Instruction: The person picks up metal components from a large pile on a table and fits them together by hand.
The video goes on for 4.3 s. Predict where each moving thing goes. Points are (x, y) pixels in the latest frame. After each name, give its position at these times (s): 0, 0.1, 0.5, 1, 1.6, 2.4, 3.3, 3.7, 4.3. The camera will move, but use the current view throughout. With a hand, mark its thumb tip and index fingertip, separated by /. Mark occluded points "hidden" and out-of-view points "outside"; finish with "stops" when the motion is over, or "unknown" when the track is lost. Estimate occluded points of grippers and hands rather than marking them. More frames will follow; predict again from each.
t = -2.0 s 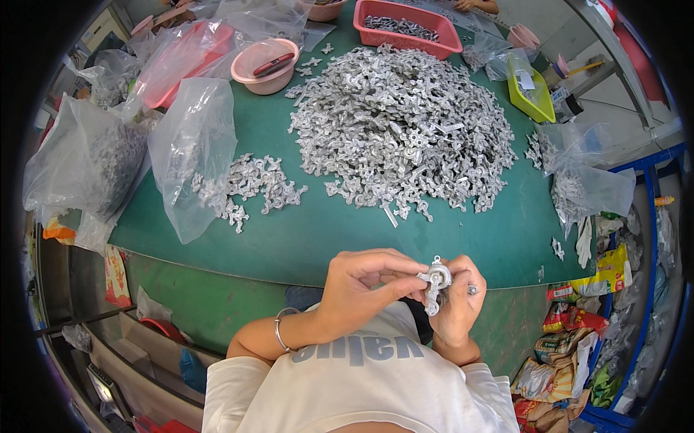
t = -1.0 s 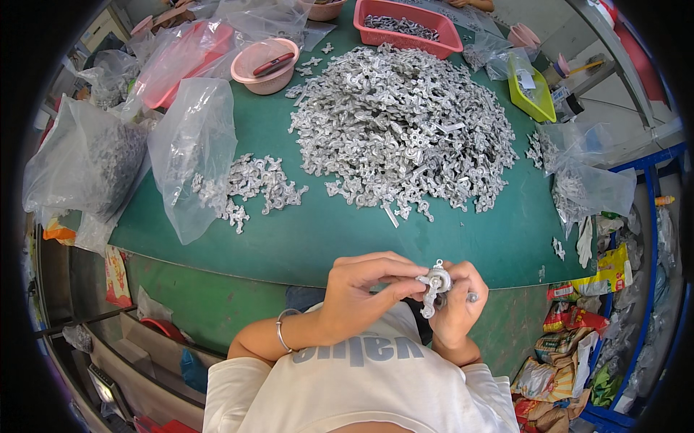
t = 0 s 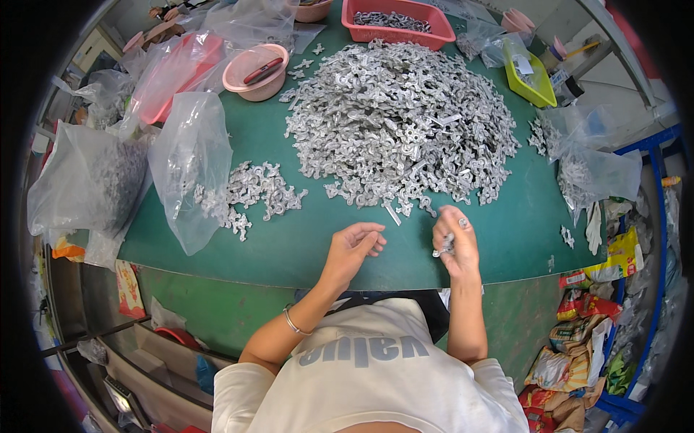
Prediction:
grey three-armed metal component: (447, 244) (436, 227) (440, 235) (463, 260) (466, 276) (465, 277) (461, 238) (462, 267) (456, 283)
grey three-armed metal component: (427, 206) (426, 203) (414, 216) (427, 256) (431, 281) (429, 281) (292, 224) stops
grey three-armed metal component: hidden hidden (421, 203) (421, 203) (421, 203) (421, 203) (427, 224) (415, 251) (413, 263)
left hand: (377, 234)/(383, 230) (379, 236)/(385, 232) (382, 237)/(385, 225) (397, 268)/(402, 250) (406, 308)/(408, 290) (406, 308)/(407, 290) (356, 243)/(353, 216) (399, 261)/(403, 237) (393, 254)/(397, 260)
right hand: (452, 210)/(444, 213) (421, 217)/(426, 213) (425, 224)/(427, 226) (442, 245)/(432, 249) (444, 259)/(432, 262) (443, 259)/(431, 264) (444, 221)/(437, 230) (439, 248)/(427, 262) (437, 262)/(421, 282)

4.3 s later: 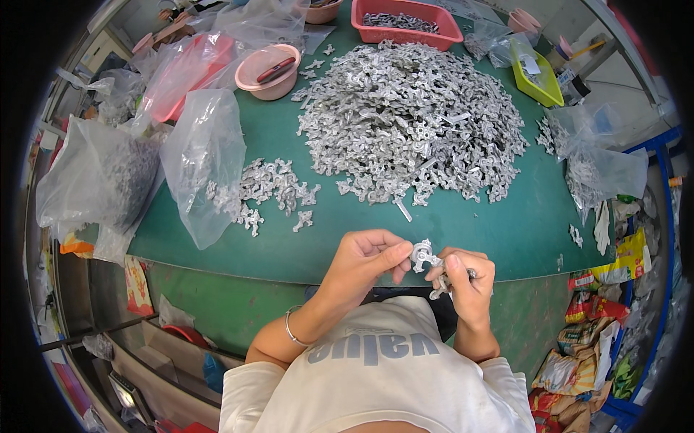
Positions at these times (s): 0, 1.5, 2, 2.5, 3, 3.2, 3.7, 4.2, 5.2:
grey three-armed metal component: (466, 276) (457, 234) (491, 313) hidden hidden hidden hidden hidden hidden
grey three-armed metal component: (424, 255) (460, 233) (493, 313) hidden hidden hidden hidden hidden hidden
left hand: (405, 246)/(408, 253) (395, 253)/(400, 249) (409, 259)/(412, 256) (398, 254)/(400, 246) (399, 126)/(366, 77) (372, 81)/(340, 61) (389, 108)/(375, 88) (403, 149)/(396, 123) (399, 187)/(394, 159)
right hand: (447, 255)/(431, 275) (469, 208)/(463, 207) (493, 295)/(489, 302) (505, 297)/(508, 295) (452, 153)/(470, 125) (425, 94)/(443, 68) (411, 108)/(421, 88) (426, 134)/(430, 109) (418, 177)/(421, 166)

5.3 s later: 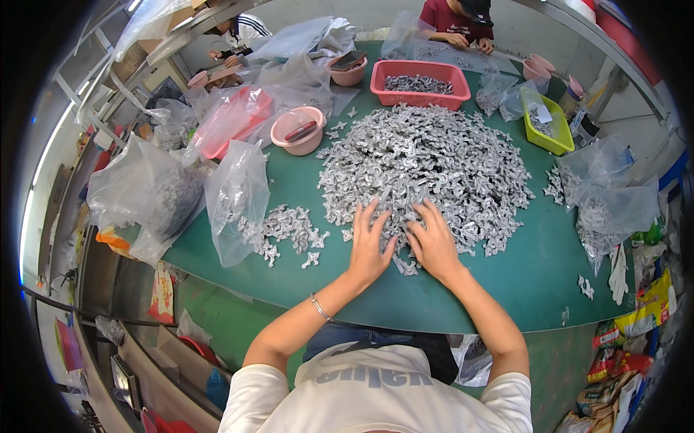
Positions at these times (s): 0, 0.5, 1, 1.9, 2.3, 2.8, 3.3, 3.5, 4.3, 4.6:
grey three-armed metal component: hidden hidden hidden hidden hidden (454, 261) (449, 272) (448, 278) (472, 288) (472, 287)
left hand: (395, 239)/(390, 214) (411, 279)/(421, 265) (409, 268)/(407, 240) (401, 291)/(411, 273) (411, 282)/(417, 264) (432, 282)/(434, 254) (433, 282)/(436, 269) (431, 284)/(435, 272) (451, 287)/(457, 277) (452, 285)/(453, 287)
right hand: (412, 233)/(414, 223) (445, 269)/(440, 258) (456, 264)/(453, 252) (473, 255)/(470, 240) (471, 254)/(472, 242) (462, 260)/(460, 251) (464, 279)/(462, 262) (466, 284)/(465, 268) (484, 293)/(490, 283) (489, 289)/(489, 287)

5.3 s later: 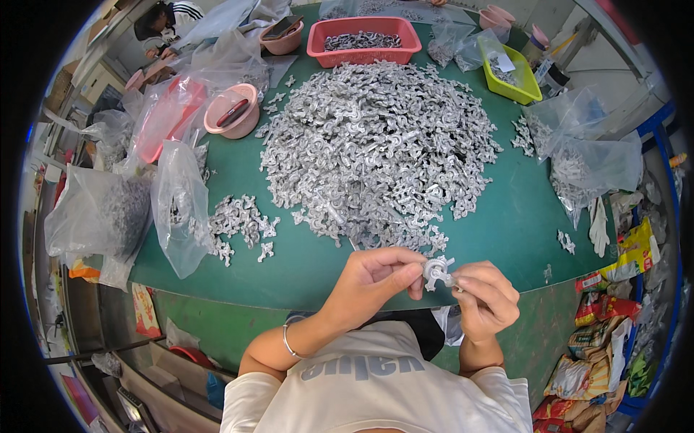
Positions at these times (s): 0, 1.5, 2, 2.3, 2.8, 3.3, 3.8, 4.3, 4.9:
grey three-armed metal component: (437, 272) (427, 286) (488, 270) (473, 272) (460, 252) (475, 262) (485, 270) hidden hidden
grey three-armed metal component: hidden hidden (436, 240) (436, 240) (444, 243) (449, 248) (454, 268) (481, 264) hidden
left hand: (416, 269)/(428, 268) (419, 275)/(407, 295) (419, 286)/(420, 275) (421, 284)/(423, 274) (434, 286)/(436, 276) (428, 261)/(434, 241) (431, 272)/(434, 277) (428, 282)/(429, 279) (390, 266)/(389, 251)
right hand: (450, 287)/(459, 278) (446, 280)/(440, 273) (479, 268)/(479, 260) (465, 260)/(463, 250) (450, 248)/(451, 235) (452, 257)/(460, 244) (466, 261)/(463, 265) (484, 244)/(473, 251) (423, 253)/(424, 246)

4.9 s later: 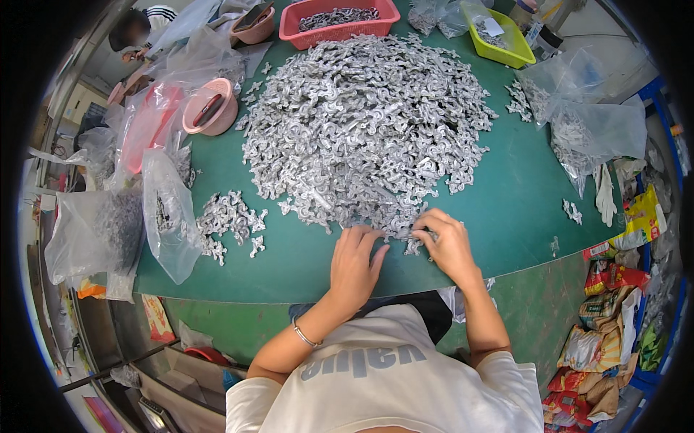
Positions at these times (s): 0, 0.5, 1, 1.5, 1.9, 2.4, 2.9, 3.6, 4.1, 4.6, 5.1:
grey three-armed metal component: hidden hidden (463, 254) (474, 269) (477, 276) (476, 290) (474, 292) (475, 290) (495, 302) (494, 286) (491, 284)
grey three-armed metal component: hidden hidden (465, 256) (476, 272) (479, 279) (478, 293) (476, 294) (477, 292) (497, 304) (497, 288) (494, 287)
grey three-armed metal component: hidden hidden (417, 239) (423, 255) (425, 261) (426, 270) (425, 271) (427, 269) (459, 271) (453, 270) (450, 267)
left hand: (384, 250)/(382, 234) (385, 252)/(383, 236) (400, 254)/(402, 228) (402, 262)/(408, 249) (404, 266)/(409, 253) (408, 269)/(414, 255) (408, 271)/(415, 255) (407, 271)/(416, 252) (438, 267)/(450, 252) (439, 256)/(437, 260) (435, 250)/(442, 246)
right hand: (419, 233)/(420, 225) (419, 229)/(416, 219) (434, 248)/(437, 236) (441, 265)/(446, 247) (440, 274)/(448, 255) (432, 295)/(447, 279) (431, 297)/(445, 280) (431, 296)/(445, 280) (454, 296)/(474, 285) (479, 274)/(478, 280) (475, 270)/(472, 281)

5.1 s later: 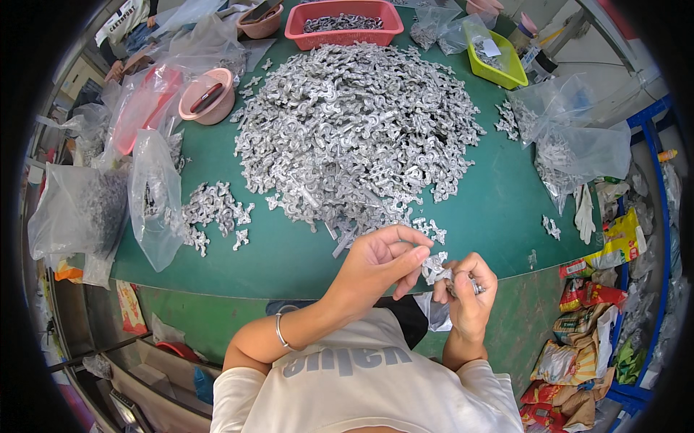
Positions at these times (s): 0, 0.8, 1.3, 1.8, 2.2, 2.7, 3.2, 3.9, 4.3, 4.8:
grey three-armed metal component: (473, 286) (476, 297) (475, 309) (474, 310) (474, 309) (473, 309) (472, 307) (471, 310) (467, 321) (466, 322)
grey three-armed metal component: (476, 288) (478, 299) (477, 310) (476, 311) (476, 310) (476, 310) (474, 308) (473, 311) (470, 322) (469, 323)
grey three-armed metal component: (435, 267) (435, 267) (440, 277) (441, 278) (443, 280) (443, 280) (441, 277) (441, 280) (441, 288) (439, 288)
left hand: (422, 249)/(428, 246) (416, 271)/(421, 258) (419, 279)/(430, 253) (425, 281)/(435, 256) (424, 281)/(435, 257) (423, 282)/(435, 258) (423, 280)/(433, 258) (424, 279)/(434, 259) (428, 290)/(441, 271) (425, 290)/(439, 271)
right hand: (459, 271)/(455, 283) (439, 285)/(457, 278) (432, 307)/(458, 294) (433, 308)/(460, 296) (435, 305)/(460, 296) (436, 306)/(460, 296) (436, 305)/(460, 295) (431, 313)/(457, 300) (416, 327)/(449, 313) (414, 325)/(448, 312)

